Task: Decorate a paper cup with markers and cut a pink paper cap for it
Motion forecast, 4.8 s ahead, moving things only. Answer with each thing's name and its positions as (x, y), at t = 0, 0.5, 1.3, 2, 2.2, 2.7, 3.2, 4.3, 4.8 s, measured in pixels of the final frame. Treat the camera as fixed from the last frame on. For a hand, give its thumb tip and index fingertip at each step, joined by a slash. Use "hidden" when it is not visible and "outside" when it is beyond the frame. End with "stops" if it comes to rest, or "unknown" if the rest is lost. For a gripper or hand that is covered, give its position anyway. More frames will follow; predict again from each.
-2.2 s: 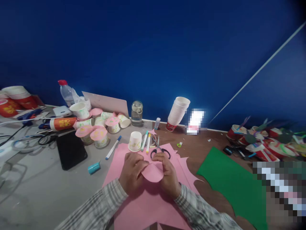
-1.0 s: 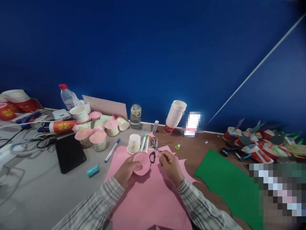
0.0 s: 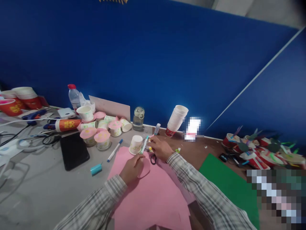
glue stick with turquoise base: (157, 130) (157, 130) (157, 129) (147, 159) (146, 157) (144, 157) (143, 161) (143, 168) (144, 167)
left hand: (142, 160)/(145, 157) (143, 161)/(146, 158) (136, 151)/(139, 152) (139, 157)/(142, 156) (135, 153)/(139, 155) (132, 149)/(137, 155) (132, 149)/(136, 158) (136, 159)/(139, 163) (136, 161)/(141, 164)
right hand: (150, 148)/(147, 147) (152, 145)/(148, 142) (156, 128)/(158, 127) (146, 158)/(145, 151) (146, 155)/(143, 156) (144, 158)/(141, 153) (142, 168)/(139, 156) (137, 172)/(137, 169) unknown

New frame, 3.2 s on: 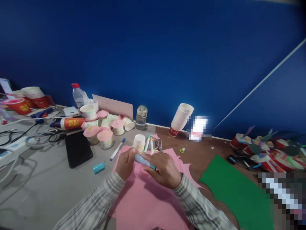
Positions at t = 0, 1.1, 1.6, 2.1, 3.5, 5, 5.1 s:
glue stick with turquoise base: (145, 162) (146, 168) (146, 168) (151, 167) (154, 174) (157, 171) (155, 173)
left hand: (134, 149)/(138, 157) (138, 158)/(142, 163) (138, 161)/(143, 163) (134, 161)/(146, 156) (144, 163)/(141, 168) (147, 165)/(147, 166) (147, 165)/(148, 165)
right hand: (145, 168)/(142, 156) (140, 171)/(140, 168) unknown

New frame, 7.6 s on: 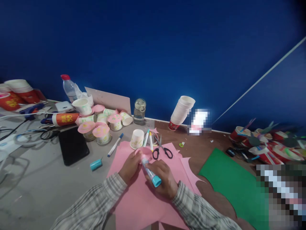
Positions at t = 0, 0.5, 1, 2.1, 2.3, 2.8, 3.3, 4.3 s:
glue stick with turquoise base: (152, 174) (157, 167) (152, 170) (152, 167) (154, 169) (152, 168) (154, 167) (152, 170)
right hand: (146, 176)/(145, 165) (153, 168)/(153, 158) (146, 173)/(145, 161) (148, 169)/(146, 160) (148, 171)/(146, 161) (147, 170)/(146, 161) (149, 167)/(148, 157) (147, 172)/(146, 161)

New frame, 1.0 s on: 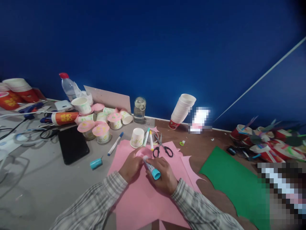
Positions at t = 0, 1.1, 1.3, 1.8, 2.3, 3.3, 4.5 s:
right hand: (146, 172)/(145, 160) (148, 168)/(146, 159) (148, 170)/(146, 160) (147, 169)/(146, 160) (149, 166)/(148, 156) (147, 171)/(146, 160) (148, 169)/(144, 160)

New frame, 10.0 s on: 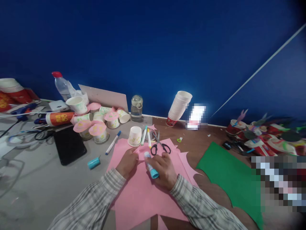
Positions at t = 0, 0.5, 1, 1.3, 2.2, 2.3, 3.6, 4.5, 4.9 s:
glue stick with turquoise base: (151, 166) (150, 166) (150, 165) (151, 168) (154, 163) (163, 161) (166, 152) (152, 165) (151, 165)
left hand: (141, 158)/(145, 146) (140, 158)/(145, 147) (139, 159)/(144, 146) (139, 158)/(144, 146) (141, 158)/(145, 146) (140, 159)/(145, 146) (147, 157)/(148, 149) (146, 152)/(147, 149) (144, 149)/(147, 149)
right hand: (149, 166)/(145, 157) (148, 166)/(145, 160) (147, 165)/(144, 158) (147, 168)/(145, 159) (152, 163)/(150, 155) (156, 162)/(158, 151) (160, 154)/(164, 143) (146, 165)/(146, 158) (147, 166)/(143, 164)

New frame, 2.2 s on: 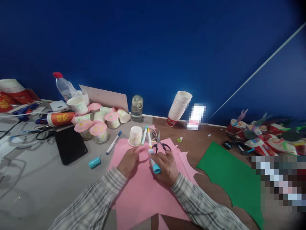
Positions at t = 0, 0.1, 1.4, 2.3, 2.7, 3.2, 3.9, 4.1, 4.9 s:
glue stick with turquoise base: (154, 162) (164, 161) (167, 152) (153, 164) (151, 165) (153, 161) (153, 164) stops
left hand: (142, 158)/(146, 146) (141, 158)/(145, 146) (147, 157)/(148, 148) (147, 151)/(148, 149) (145, 149)/(148, 149) (145, 150)/(149, 150) (148, 154)/(150, 150) stops
right hand: (152, 162)/(150, 155) (156, 161)/(159, 151) (161, 154)/(164, 143) (147, 165)/(147, 157) (147, 165)/(144, 164) (147, 162)/(148, 158) (148, 164)/(148, 160) (150, 163)/(151, 161) (148, 165)/(149, 162)

